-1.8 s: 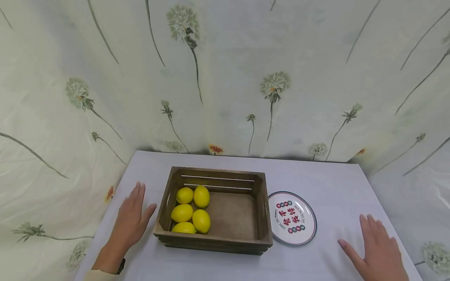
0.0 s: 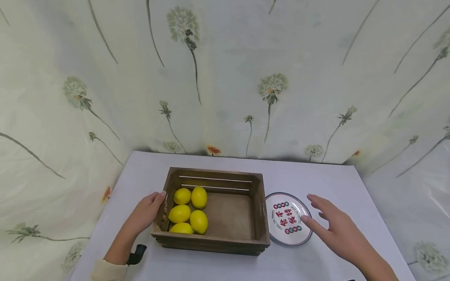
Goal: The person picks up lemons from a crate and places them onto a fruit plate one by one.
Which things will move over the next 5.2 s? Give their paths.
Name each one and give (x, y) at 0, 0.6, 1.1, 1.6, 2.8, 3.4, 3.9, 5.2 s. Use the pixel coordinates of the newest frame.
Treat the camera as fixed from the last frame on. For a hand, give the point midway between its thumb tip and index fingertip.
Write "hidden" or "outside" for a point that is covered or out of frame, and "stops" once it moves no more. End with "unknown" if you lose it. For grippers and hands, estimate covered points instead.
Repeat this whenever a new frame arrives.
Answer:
right hand: (310, 204) (277, 192) (253, 183) (232, 185) (215, 195) (208, 196) (206, 199) (209, 196)

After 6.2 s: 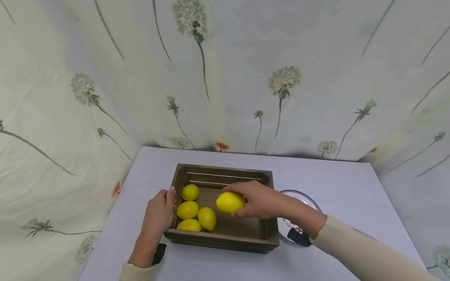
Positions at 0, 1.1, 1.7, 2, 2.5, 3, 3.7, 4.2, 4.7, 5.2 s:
yellow lemon: (230, 203) (295, 221) (318, 211) (317, 205) (304, 198) (297, 197) stops
right hand: (236, 202) (295, 217) (319, 209) (319, 203) (309, 196) (303, 195) (303, 197) (302, 197) (306, 196) (306, 186)

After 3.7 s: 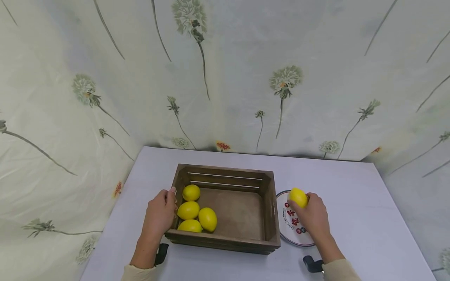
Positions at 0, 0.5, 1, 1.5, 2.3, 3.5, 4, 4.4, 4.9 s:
right hand: (304, 198) (304, 198) (308, 197) (308, 187) (284, 184) (210, 181) (206, 200) (210, 208) (214, 215)

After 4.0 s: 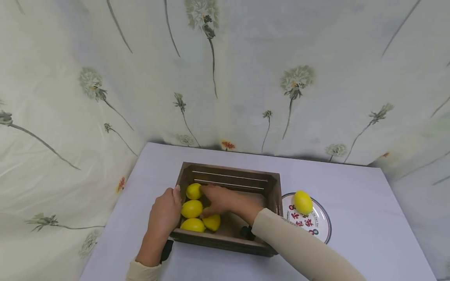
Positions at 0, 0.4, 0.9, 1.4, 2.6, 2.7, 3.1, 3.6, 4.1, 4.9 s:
yellow lemon: (212, 220) (211, 219) (211, 220) (213, 215) (212, 198) (212, 196) (217, 192) (237, 197) (278, 207) (327, 226)
right hand: (210, 200) (214, 208) (217, 215) (219, 213) (221, 198) (221, 196) (225, 192) (244, 195) (280, 206) (330, 225)

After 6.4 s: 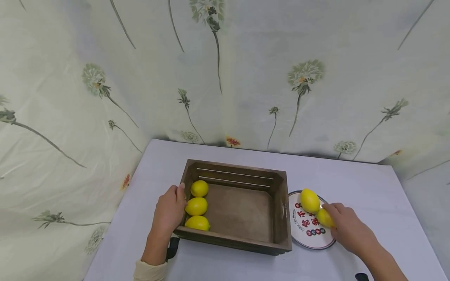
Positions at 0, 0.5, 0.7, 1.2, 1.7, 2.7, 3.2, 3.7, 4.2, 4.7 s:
right hand: (332, 217) (334, 215) (333, 214) (325, 196) (285, 174) (208, 187) (208, 185) (210, 186) stops

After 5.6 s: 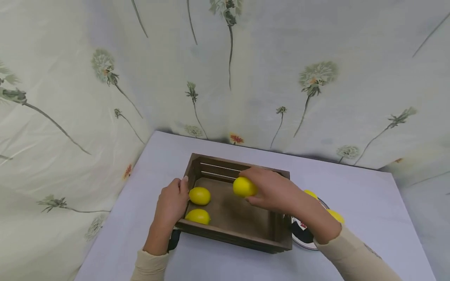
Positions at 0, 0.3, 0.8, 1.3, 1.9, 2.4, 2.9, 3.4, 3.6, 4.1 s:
yellow lemon: (245, 187) (270, 193) (319, 214) (329, 238) (319, 240) (315, 235) (315, 233) stops
right hand: (252, 186) (274, 194) (318, 210) (331, 231) (323, 234) (321, 231) stops

